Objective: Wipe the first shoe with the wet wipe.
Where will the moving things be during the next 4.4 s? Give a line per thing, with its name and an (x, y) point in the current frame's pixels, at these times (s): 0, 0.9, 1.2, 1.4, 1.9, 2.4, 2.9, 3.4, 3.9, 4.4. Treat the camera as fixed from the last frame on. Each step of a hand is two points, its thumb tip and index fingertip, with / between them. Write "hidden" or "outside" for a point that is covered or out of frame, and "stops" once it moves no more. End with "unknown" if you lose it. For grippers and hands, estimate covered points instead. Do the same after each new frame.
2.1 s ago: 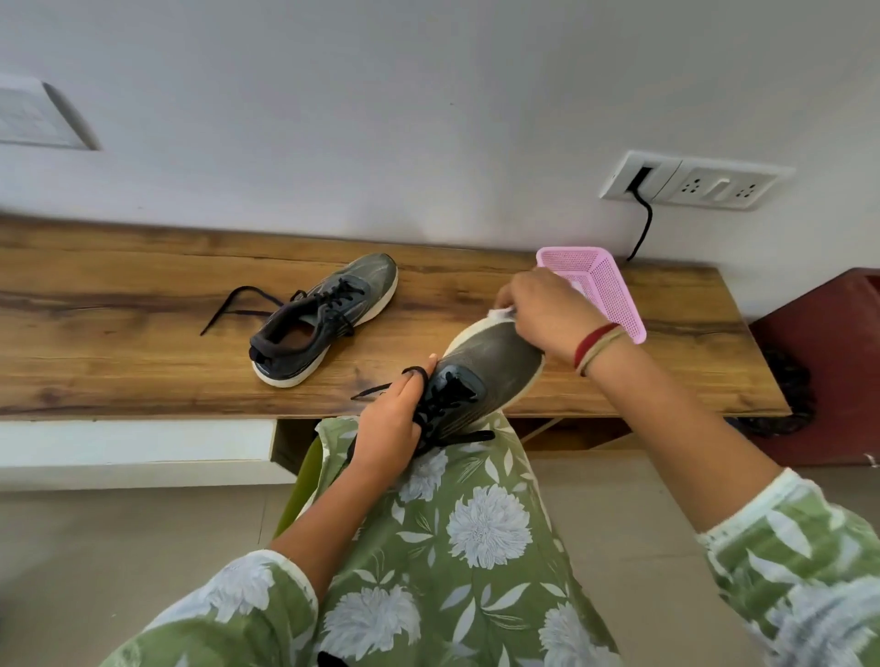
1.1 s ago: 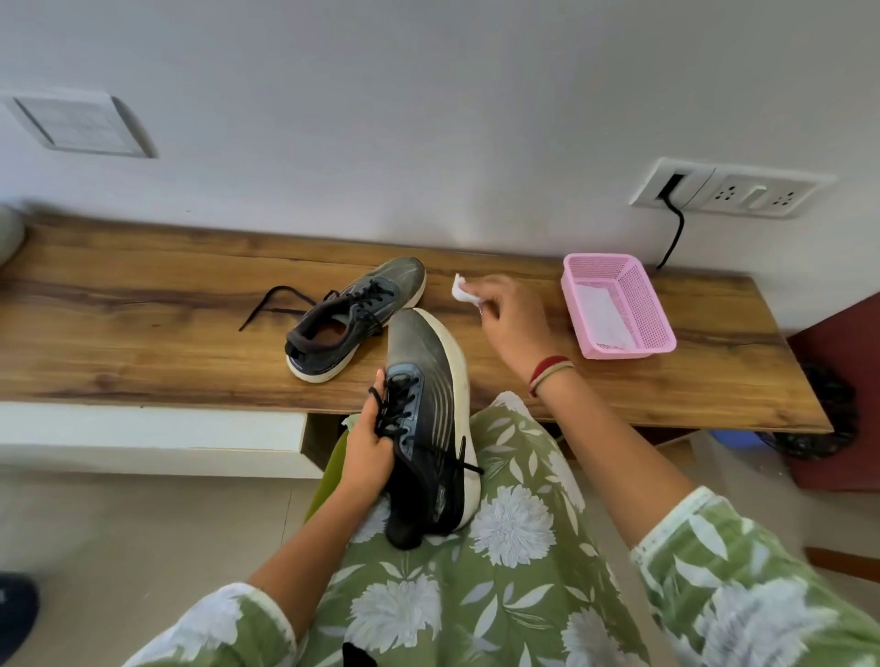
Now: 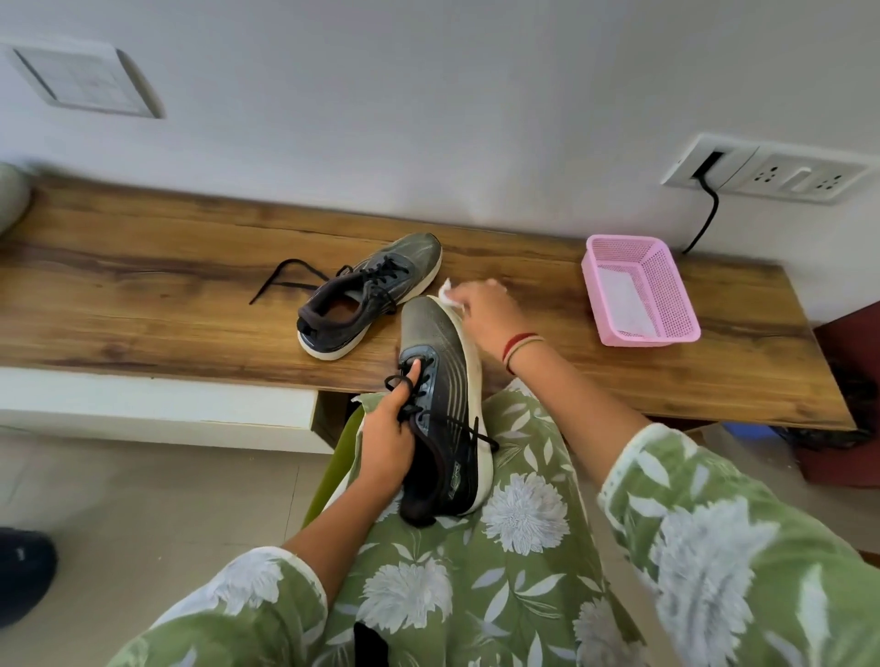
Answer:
grey and black sneaker: (443, 410) (435, 407) (430, 405) (434, 406) (434, 407) (435, 399) (440, 395) (441, 387) (460, 365) (476, 342)
white wet wipe: (448, 296) (463, 346) (463, 412) (478, 391) (502, 406) (495, 407) (490, 443) (489, 419) (565, 414) hidden
left hand: (403, 417)/(415, 358) (399, 416)/(410, 360) (393, 413)/(401, 362) (394, 410)/(399, 360) (395, 409)/(400, 360) (396, 400)/(398, 357) (414, 389)/(416, 355) (417, 377)/(418, 349) (420, 363)/(419, 332) (446, 335)/(464, 290)
right hand: (472, 303)/(445, 289) (485, 359)/(457, 340) (481, 427)/(461, 403) (496, 391)/(473, 381) (521, 417)/(499, 400) (512, 414)/(489, 401) (506, 455)/(478, 433) (504, 438)/(485, 414) (565, 432)/(556, 406) (476, 370)/(515, 385)

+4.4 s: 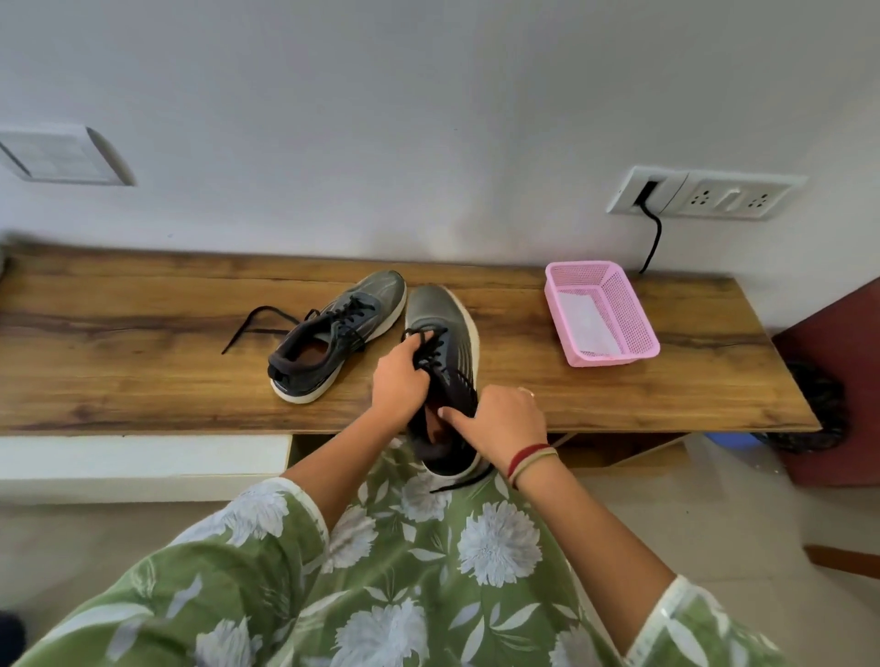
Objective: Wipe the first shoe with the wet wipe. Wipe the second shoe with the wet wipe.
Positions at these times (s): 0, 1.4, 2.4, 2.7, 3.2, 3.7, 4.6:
grey and black sneaker: (444, 374) (484, 332) stops
grey and black sneaker: (337, 336) (345, 324) (382, 400) (389, 414) stops
white wet wipe: hidden (433, 360) (461, 399) (452, 451) (428, 421) (427, 419) (427, 479)
left hand: (411, 369)/(427, 326) (307, 335)/(325, 323) (361, 396)/(374, 396) (373, 432)/(386, 424) (404, 451)/(387, 433) (394, 445)/(387, 431) (381, 444)/(387, 433)
right hand: (439, 402)/(480, 414) (422, 348)/(420, 337) (461, 374)/(457, 367) (453, 431)/(450, 415) (430, 416)/(418, 405) (431, 417)/(418, 411) (437, 489)/(410, 448)

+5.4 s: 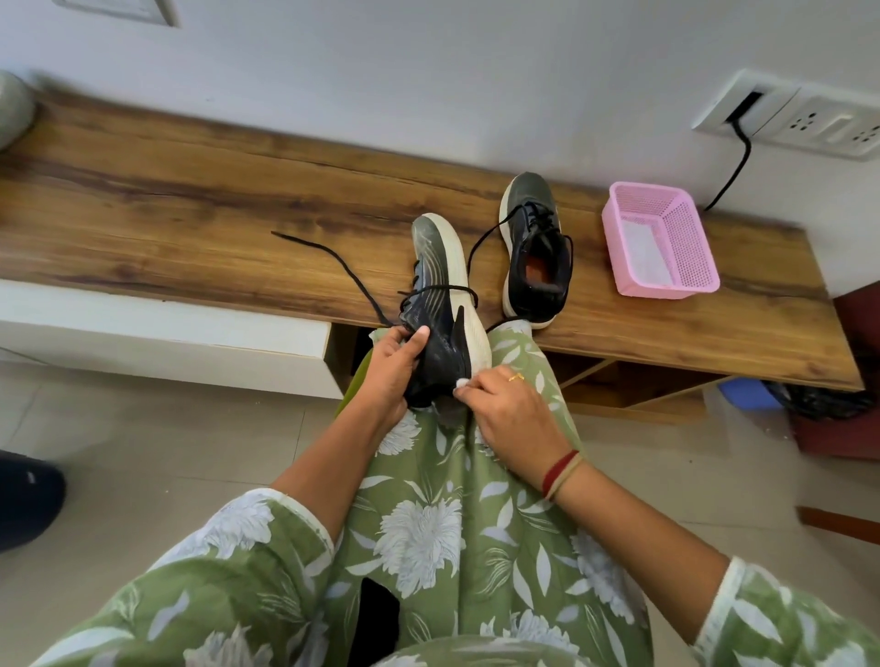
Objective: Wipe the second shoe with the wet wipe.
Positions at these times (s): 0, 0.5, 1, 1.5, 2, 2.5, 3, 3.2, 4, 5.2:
grey and black sneaker: (443, 312) (437, 307) (400, 300) (438, 315) (450, 318) (448, 319) (468, 318) (461, 312) (450, 315) (450, 317)
white wet wipe: (463, 384) (462, 364) (421, 314) (491, 303) (483, 370) (460, 337) (507, 301) (481, 332) (470, 327) (471, 330)
left hand: (427, 329)/(432, 330) (427, 325)/(431, 326) (394, 306)/(403, 304) (430, 307)/(436, 299) (434, 315)/(441, 305) (439, 312)/(446, 304) (461, 302)/(464, 288) (457, 305)/(461, 290) (443, 310)/(450, 289) (441, 309)/(451, 295)
right hand: (473, 394)/(458, 391) (460, 369)/(452, 348) (426, 318)/(410, 301) (491, 286)/(494, 270) (493, 375)/(477, 366) (470, 348)/(458, 346) (496, 301)/(501, 273) (469, 338)/(468, 311) (461, 324)/(465, 320) (455, 327)/(466, 327)

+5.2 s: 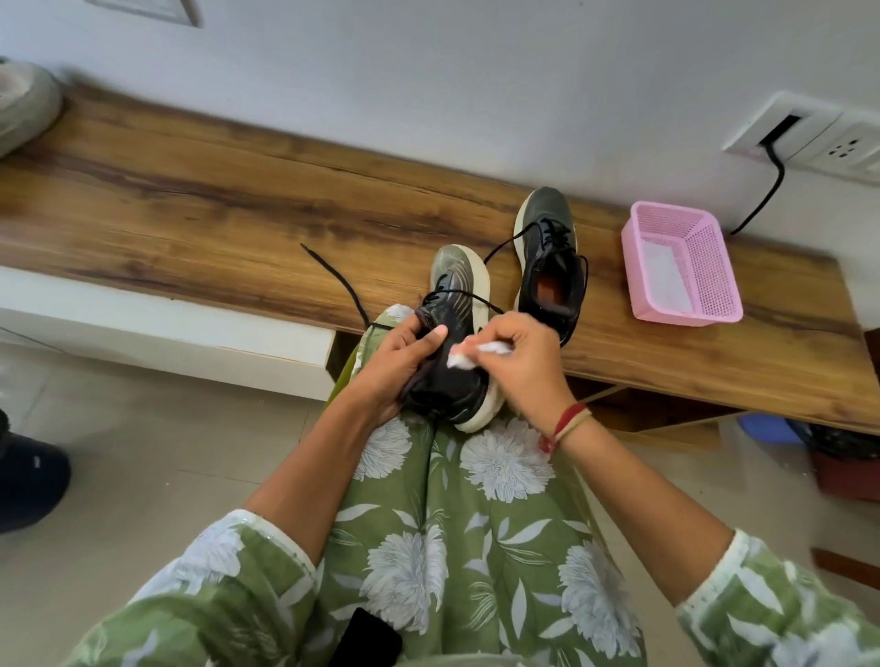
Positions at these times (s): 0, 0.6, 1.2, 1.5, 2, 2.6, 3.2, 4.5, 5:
white wet wipe: (474, 353) (508, 330) (442, 380) (437, 376) (495, 371) (488, 337) (466, 355) (460, 317) (460, 313)
left hand: (445, 329)/(456, 314) (439, 326)/(455, 321) (431, 383)/(419, 321) (418, 374)/(391, 314) (419, 370)/(401, 314) (414, 369)/(413, 320) (430, 336)/(449, 291) (436, 326)/(435, 274) (431, 331)/(429, 272)
right hand: (458, 349)/(469, 351) (500, 316)/(507, 322) (445, 377)/(443, 372) (424, 375)/(425, 372) (478, 339)/(481, 337) (479, 328)/(479, 332) (462, 356)/(457, 361) (447, 311)/(448, 318) (451, 305)/(451, 312)

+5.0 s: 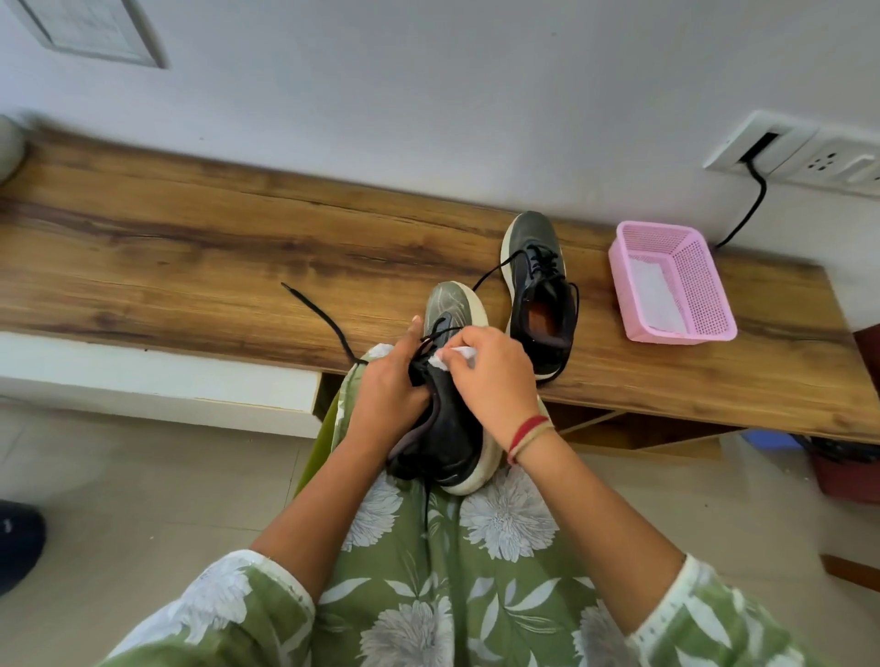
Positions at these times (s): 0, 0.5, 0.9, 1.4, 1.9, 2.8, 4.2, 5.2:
grey and black sneaker: (445, 389) (444, 389) (444, 388) (456, 386) (463, 399) (469, 402) (455, 401) (459, 399)
white wet wipe: (450, 356) (438, 371) (448, 368) (472, 386) (481, 417) (509, 398) (491, 343) (510, 370)
left hand: (421, 374)/(415, 312) (423, 375)/(414, 307) (421, 373)/(412, 301) (438, 371)/(430, 301) (464, 387)/(458, 332) (497, 395)/(464, 338) (438, 346)/(403, 302) (426, 346)/(422, 318)
right hand: (440, 348)/(441, 356) (435, 364)/(440, 372) (444, 363)/(448, 370) (467, 385)/(466, 389) (475, 411)/(473, 422) (507, 373)/(492, 362) (482, 335)/(474, 337) (507, 343)/(493, 337)

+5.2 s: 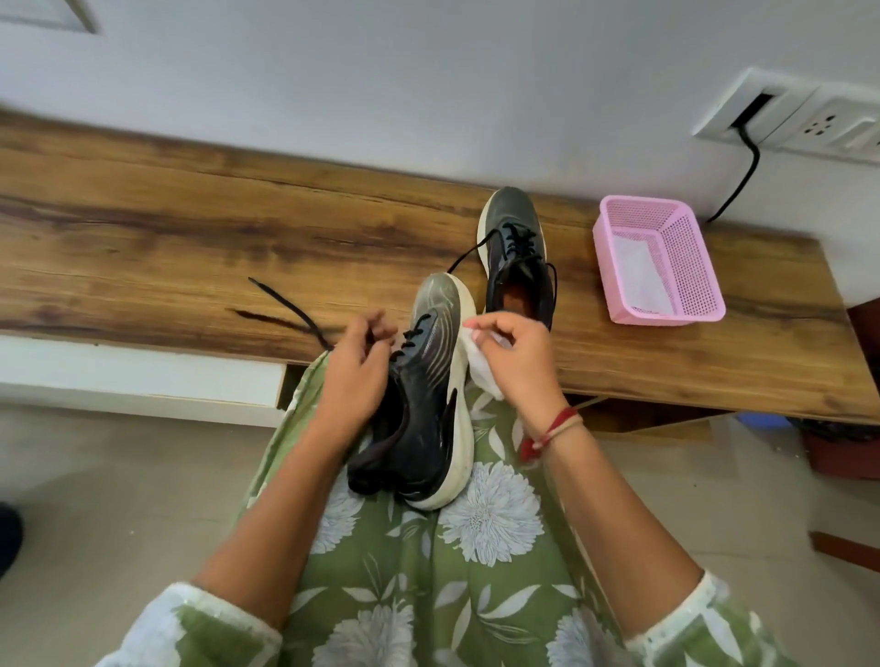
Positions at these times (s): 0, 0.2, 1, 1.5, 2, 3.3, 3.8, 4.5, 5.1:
white wet wipe: (478, 360) (453, 314) (442, 337) (474, 320) (453, 308) (434, 362) (448, 331) (439, 336) (435, 354)
left hand: (387, 336)/(385, 305) (388, 371)/(404, 316) (411, 357)/(423, 312) (409, 355)/(417, 310) (404, 357)/(418, 311) (413, 347)/(413, 306) (405, 350)/(420, 311) stops
right hand: (476, 331)/(460, 325) (437, 306)/(437, 311) (430, 336)/(430, 338) (461, 317)/(473, 300) (442, 307)/(450, 285) (425, 364)/(435, 361) (441, 328)/(432, 302) (437, 339)/(435, 322) (430, 349)/(429, 335)

